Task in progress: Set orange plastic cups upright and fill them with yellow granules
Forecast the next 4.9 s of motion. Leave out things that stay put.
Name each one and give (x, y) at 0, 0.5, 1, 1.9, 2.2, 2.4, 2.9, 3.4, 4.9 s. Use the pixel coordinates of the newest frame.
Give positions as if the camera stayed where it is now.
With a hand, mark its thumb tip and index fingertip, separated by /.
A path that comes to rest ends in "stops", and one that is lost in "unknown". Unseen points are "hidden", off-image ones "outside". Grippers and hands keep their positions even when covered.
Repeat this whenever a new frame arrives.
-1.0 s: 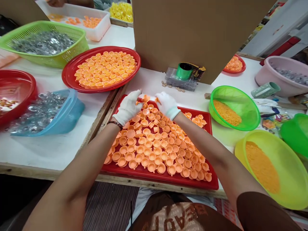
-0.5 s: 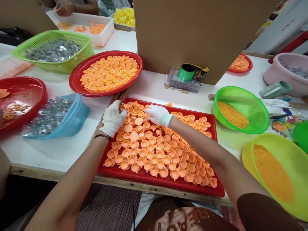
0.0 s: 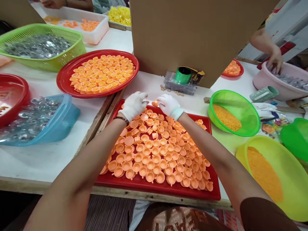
orange plastic cup: hidden hidden hidden hidden hidden (141, 100) (152, 103) stops
left hand: (145, 102)/(145, 100) (124, 122)/(123, 122) (136, 105)/(136, 103) (123, 123)/(125, 124) (126, 107)/(126, 109) (125, 106)/(126, 106) (125, 112)/(124, 114) (129, 121)/(128, 123) (136, 112)/(133, 110)
right hand: (159, 104)/(156, 102) (133, 108)/(130, 105) (153, 98)/(154, 97) (156, 96)/(154, 98) (139, 109)/(137, 109) (144, 101)/(143, 103) (132, 112)/(132, 112) (144, 121)/(142, 119) unknown

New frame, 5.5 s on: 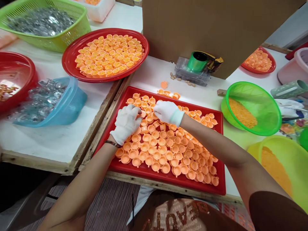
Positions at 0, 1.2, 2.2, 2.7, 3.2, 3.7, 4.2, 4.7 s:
left hand: (141, 116)/(139, 114) (157, 120)/(156, 122) (127, 119)/(127, 118) (129, 122)/(128, 119) (132, 120)/(133, 120) (126, 126)/(129, 121) (127, 143)/(129, 139) (135, 144)/(139, 136)
right hand: (156, 112)/(157, 115) (167, 120)/(168, 121) (152, 111)/(150, 112) (141, 115)/(138, 116) (151, 113)/(149, 114) (146, 123)/(141, 123) (138, 130)/(138, 129) (147, 126)/(141, 128)

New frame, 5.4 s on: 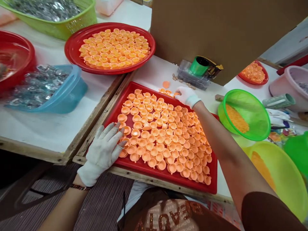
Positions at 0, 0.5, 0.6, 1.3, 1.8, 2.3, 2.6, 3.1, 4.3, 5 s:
orange plastic cup: (166, 84) (166, 84) (166, 84) (166, 84) (166, 84) (166, 84) (166, 84) (166, 84) (166, 84) (170, 93)
left hand: (125, 142)/(125, 133) (126, 143)/(124, 135) (126, 141)/(124, 133) (135, 133)/(135, 124) (132, 138)/(129, 131) (132, 135)/(130, 126) (132, 124)/(132, 120) (135, 127)/(135, 125) (166, 136)/(166, 123) (165, 142)/(165, 129)

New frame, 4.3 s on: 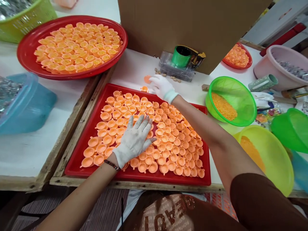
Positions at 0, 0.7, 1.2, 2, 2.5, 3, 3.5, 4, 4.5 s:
orange plastic cup: (147, 79) (150, 92) hidden hidden hidden hidden hidden hidden hidden
orange plastic cup: (144, 89) (144, 89) (144, 89) (144, 89) (144, 89) (144, 89) (156, 82) (164, 134) (167, 185)
left hand: (154, 137)/(152, 124) (154, 144)/(153, 129) (149, 141)/(149, 130) (133, 135)/(135, 131) (132, 134)/(133, 133) (131, 141)/(128, 125) (117, 149)/(107, 131) (105, 146)/(106, 142) (104, 157)/(105, 143)
right hand: (156, 86)/(149, 81) (155, 94)/(153, 94) (159, 127)/(156, 129) (153, 126)/(156, 125) (146, 124)/(146, 126) (155, 90)/(147, 88) (155, 85)/(156, 86) (167, 134)/(168, 137) (168, 190)/(168, 190)

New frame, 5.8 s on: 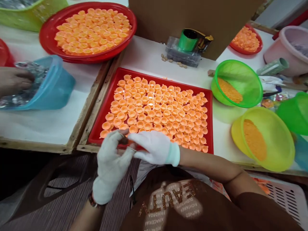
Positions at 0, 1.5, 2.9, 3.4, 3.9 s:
orange plastic cup: hidden (218, 96) (201, 93) hidden hidden
left hand: (133, 142)/(128, 133) (205, 103)/(202, 98) (203, 112)/(201, 105) (204, 111)/(197, 107) (203, 115)/(204, 104)
right hand: (133, 152)/(130, 139) (224, 96)/(217, 93) (205, 99)/(204, 97) (199, 96)/(202, 98) unknown

